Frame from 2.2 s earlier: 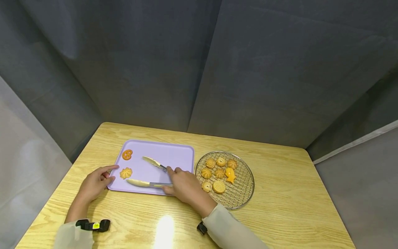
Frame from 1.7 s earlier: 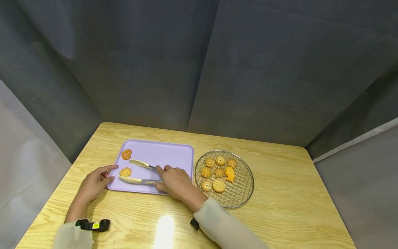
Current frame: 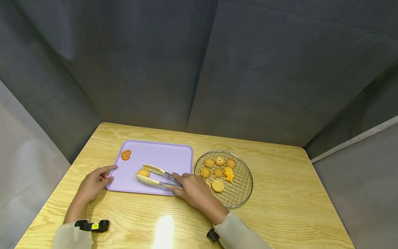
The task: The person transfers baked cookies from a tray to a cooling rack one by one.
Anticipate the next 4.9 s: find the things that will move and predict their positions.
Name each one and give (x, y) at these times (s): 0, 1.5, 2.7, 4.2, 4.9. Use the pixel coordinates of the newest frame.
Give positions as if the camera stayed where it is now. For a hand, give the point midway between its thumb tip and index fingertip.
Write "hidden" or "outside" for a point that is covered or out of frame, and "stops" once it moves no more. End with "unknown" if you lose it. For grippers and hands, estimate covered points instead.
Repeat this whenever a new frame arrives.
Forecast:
metal tongs with cream tips: (161, 185) (224, 198) (252, 210) (212, 203) (184, 189)
golden flower-shaped swirl cookie: (143, 173) (206, 178) (232, 190) stops
right hand: (179, 179) (241, 198) (267, 209) (231, 192) (204, 180)

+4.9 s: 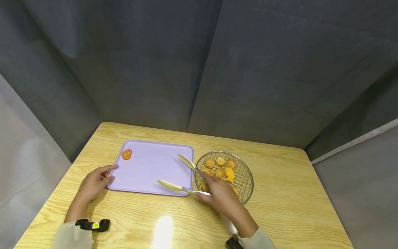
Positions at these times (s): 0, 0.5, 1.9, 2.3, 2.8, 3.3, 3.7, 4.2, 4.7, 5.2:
metal tongs with cream tips: (185, 190) (171, 181) (146, 169) (143, 166) (142, 162) (147, 164) (152, 166) (164, 169) (177, 174) (197, 177)
orange-brown smiley face cookie: (127, 154) (127, 154) (127, 154) (127, 154) (127, 153) (132, 154) (135, 156) (146, 156) (159, 160) (180, 160)
right hand: (205, 181) (191, 172) (165, 160) (161, 158) (160, 157) (164, 159) (169, 162) (181, 165) (195, 171) (214, 177)

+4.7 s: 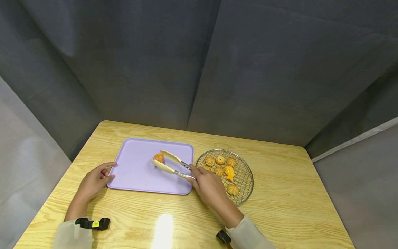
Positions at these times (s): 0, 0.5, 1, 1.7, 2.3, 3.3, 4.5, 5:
metal tongs with cream tips: (177, 173) (196, 176) (222, 181) (249, 186) (256, 192) (258, 193) (274, 184) (273, 184)
orange-brown smiley face cookie: (159, 158) (180, 159) (206, 160) (234, 164) (242, 171) (242, 174) stops
right hand: (194, 170) (214, 176) (239, 182) (265, 190) (273, 194) (276, 195) (290, 191) (289, 191)

